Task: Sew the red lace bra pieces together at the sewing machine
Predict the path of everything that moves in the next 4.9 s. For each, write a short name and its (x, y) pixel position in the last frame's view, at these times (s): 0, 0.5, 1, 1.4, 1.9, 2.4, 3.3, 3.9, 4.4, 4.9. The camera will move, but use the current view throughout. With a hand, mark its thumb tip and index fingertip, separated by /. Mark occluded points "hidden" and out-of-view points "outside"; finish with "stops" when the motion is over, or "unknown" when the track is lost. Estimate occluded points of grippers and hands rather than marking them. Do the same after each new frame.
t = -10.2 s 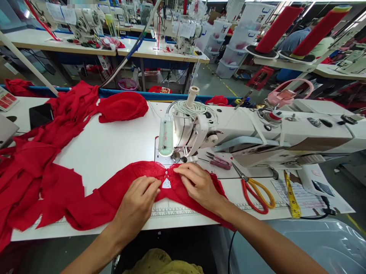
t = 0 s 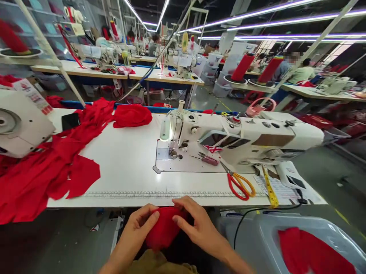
red fabric bra cup: (163, 227) (160, 227) (156, 226) (152, 231) (158, 223) (154, 222) (149, 216) (157, 207) (156, 203) (152, 209)
left hand: (160, 208)/(162, 217) (162, 207)/(167, 211) (157, 202)/(160, 213) (160, 203)/(160, 215) (160, 202)/(162, 215) (153, 204)/(151, 213) (142, 200)/(140, 205) (154, 188)/(151, 194) (153, 187)/(150, 189) (152, 188)/(148, 196)
right hand: (176, 211)/(172, 203) (166, 207)/(164, 204) (165, 212)/(164, 218) (162, 215)/(157, 217) (164, 207)/(165, 207) (160, 214)/(165, 216) (163, 207)/(164, 208) (171, 198)/(172, 195) (171, 196)/(170, 186) (169, 197)/(164, 196)

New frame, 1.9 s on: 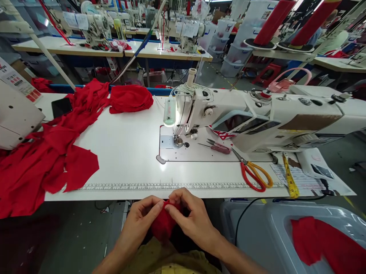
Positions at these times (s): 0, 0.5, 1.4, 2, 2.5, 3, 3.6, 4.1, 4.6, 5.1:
red fabric bra cup: (164, 223) (159, 222) (153, 215) (162, 206) (161, 201) (156, 208) (158, 210) (159, 211) (154, 206) (155, 206)
left hand: (166, 201)/(167, 212) (157, 202)/(156, 211) (145, 197)/(143, 202) (158, 185)/(154, 190) (156, 183)/(153, 184) (156, 186)/(151, 193) (154, 186)/(151, 192) (155, 188)/(150, 193) (147, 188)/(143, 191) (146, 188)/(144, 192)
right hand: (170, 204)/(171, 204) (166, 212)/(171, 214) (168, 204)/(169, 205) (177, 194)/(178, 191) (178, 192)/(176, 182) (175, 193)/(170, 193) (172, 197)/(171, 194) (161, 204)/(166, 192) (167, 197)/(166, 199) (169, 194)/(171, 199)

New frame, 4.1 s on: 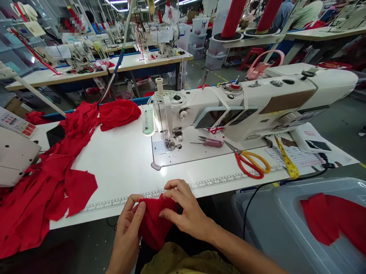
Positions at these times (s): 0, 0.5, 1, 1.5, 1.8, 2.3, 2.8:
red fabric bra cup: (156, 221) (151, 216) (152, 216) (155, 215) (153, 215) (153, 213) (163, 211)
left hand: (147, 199)/(146, 203) (140, 200)/(139, 203) (140, 200)/(141, 203) (145, 201)/(147, 205) (143, 200)/(146, 205) (145, 193)/(148, 198) (160, 188)/(162, 196)
right hand: (158, 212)/(162, 199) (162, 204)/(162, 207) (165, 201)/(167, 206) (167, 199)/(171, 199) (166, 199)/(173, 200) (194, 178)/(191, 175) (252, 163)/(252, 161)

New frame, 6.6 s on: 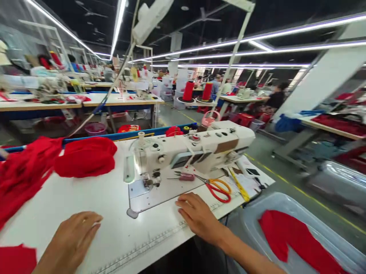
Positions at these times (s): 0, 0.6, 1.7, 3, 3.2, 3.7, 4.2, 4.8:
white template with crossed red straps: hidden hidden (145, 207) (146, 206) (146, 206) (146, 205) (147, 201) (148, 192)
left hand: (95, 224)/(100, 218) (127, 232)/(133, 225) (151, 200)/(145, 206) (151, 199)/(146, 206) (151, 199)/(147, 206) (146, 205)/(144, 204) (143, 207)/(149, 200) (145, 201)/(149, 192)

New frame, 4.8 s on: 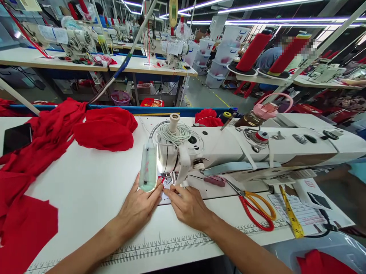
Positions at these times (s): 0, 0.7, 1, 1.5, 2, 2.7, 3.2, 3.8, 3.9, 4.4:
left hand: (159, 195)/(164, 185) (149, 199)/(161, 196) (150, 198)/(160, 196) (149, 198)/(160, 198) (150, 197)/(160, 195) (151, 196)/(160, 189) stops

